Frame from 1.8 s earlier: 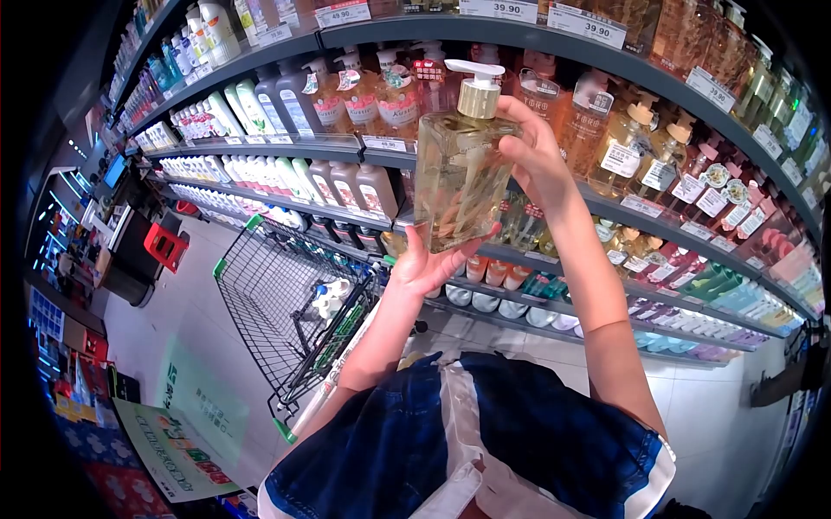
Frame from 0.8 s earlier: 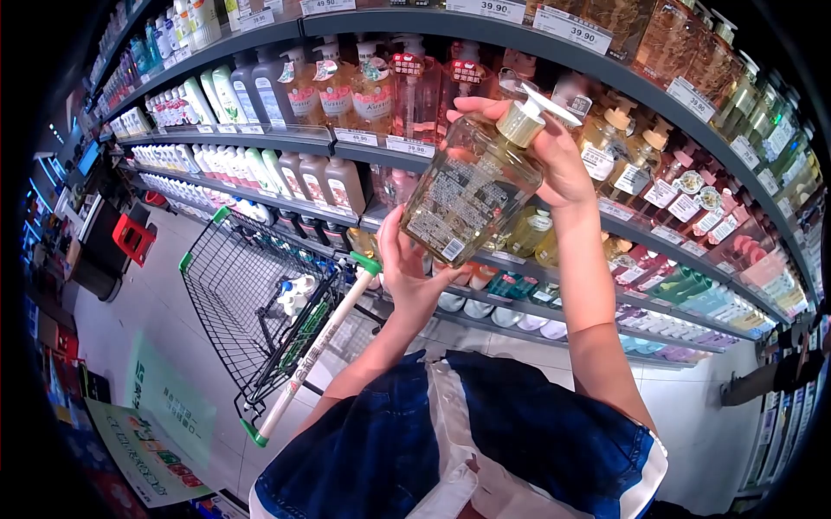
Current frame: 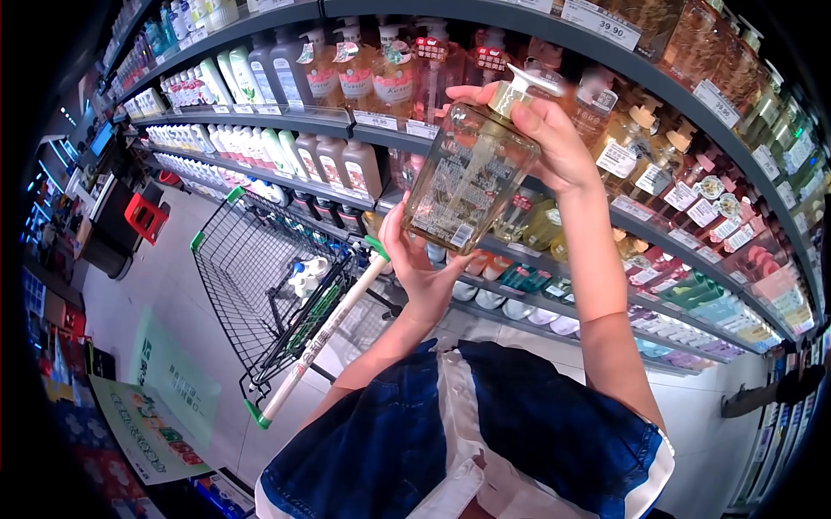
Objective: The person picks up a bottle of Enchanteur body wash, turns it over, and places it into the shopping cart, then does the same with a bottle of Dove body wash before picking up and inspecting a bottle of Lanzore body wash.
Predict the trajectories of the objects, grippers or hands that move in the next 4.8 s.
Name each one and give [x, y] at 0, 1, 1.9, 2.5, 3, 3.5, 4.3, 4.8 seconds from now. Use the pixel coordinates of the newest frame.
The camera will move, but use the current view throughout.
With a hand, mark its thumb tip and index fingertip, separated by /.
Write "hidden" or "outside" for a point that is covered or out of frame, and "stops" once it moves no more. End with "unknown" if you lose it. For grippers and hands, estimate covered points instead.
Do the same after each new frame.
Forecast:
clear yellowish Lanzore body wash pump bottle: [473, 174] [478, 176] [478, 177] [479, 184] [480, 202] [478, 201] [484, 202] [485, 204]
left hand: [479, 252]/[397, 202] [495, 266]/[402, 214] [497, 264]/[405, 214] [413, 227]/[434, 201] [405, 223]/[486, 218] [404, 226]/[486, 222] [414, 223]/[490, 219] [431, 221]/[493, 219]
right hand: [519, 103]/[473, 98] [521, 90]/[479, 92] [521, 90]/[479, 95] [518, 101]/[477, 104] [516, 121]/[468, 128] [514, 119]/[466, 125] [519, 123]/[467, 128] [518, 136]/[470, 135]

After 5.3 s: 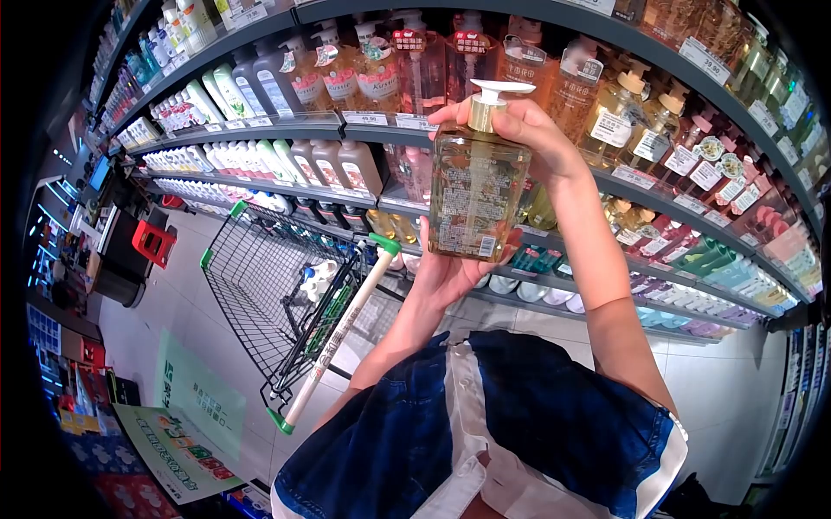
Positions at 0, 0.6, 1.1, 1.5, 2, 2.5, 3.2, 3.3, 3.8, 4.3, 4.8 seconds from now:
left hand: [442, 209]/[491, 202] [434, 210]/[489, 202] [422, 209]/[486, 201] stops
right hand: [499, 120]/[453, 122] [500, 108]/[451, 116] [498, 106]/[450, 116] [494, 94]/[452, 109] stops

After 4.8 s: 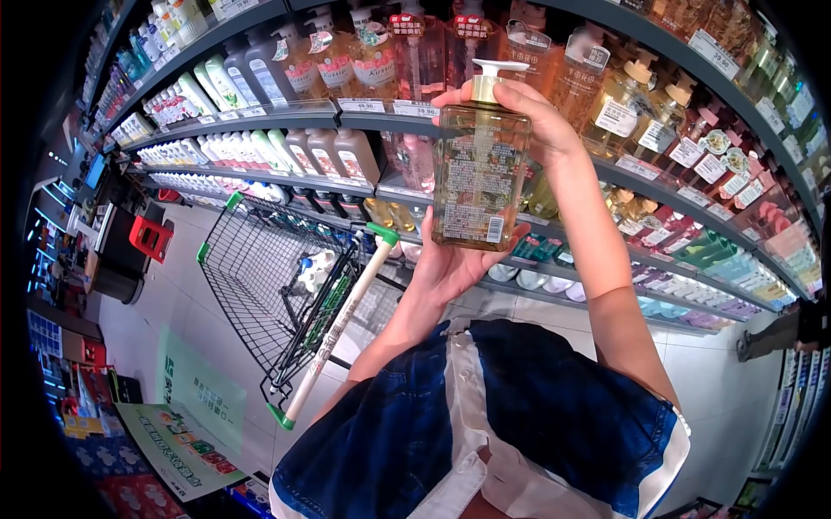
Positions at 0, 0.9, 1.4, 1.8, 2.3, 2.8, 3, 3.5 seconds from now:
clear yellowish Lanzore body wash pump bottle: [480, 173] [467, 171] [470, 188] [469, 177] [466, 179] [466, 175] [469, 167] [472, 165]
left hand: [429, 196]/[495, 190] [414, 199]/[475, 182] [423, 202]/[481, 209] [424, 221]/[457, 188] [411, 199]/[483, 198] [408, 198]/[490, 204] [415, 190]/[501, 205] [422, 191]/[505, 204]
right hand: [499, 82]/[453, 97] [474, 109]/[448, 104] [449, 166]/[468, 133] [455, 131]/[481, 119] [449, 148]/[446, 110] [459, 115]/[455, 97] [480, 86]/[468, 87] [489, 80]/[475, 85]

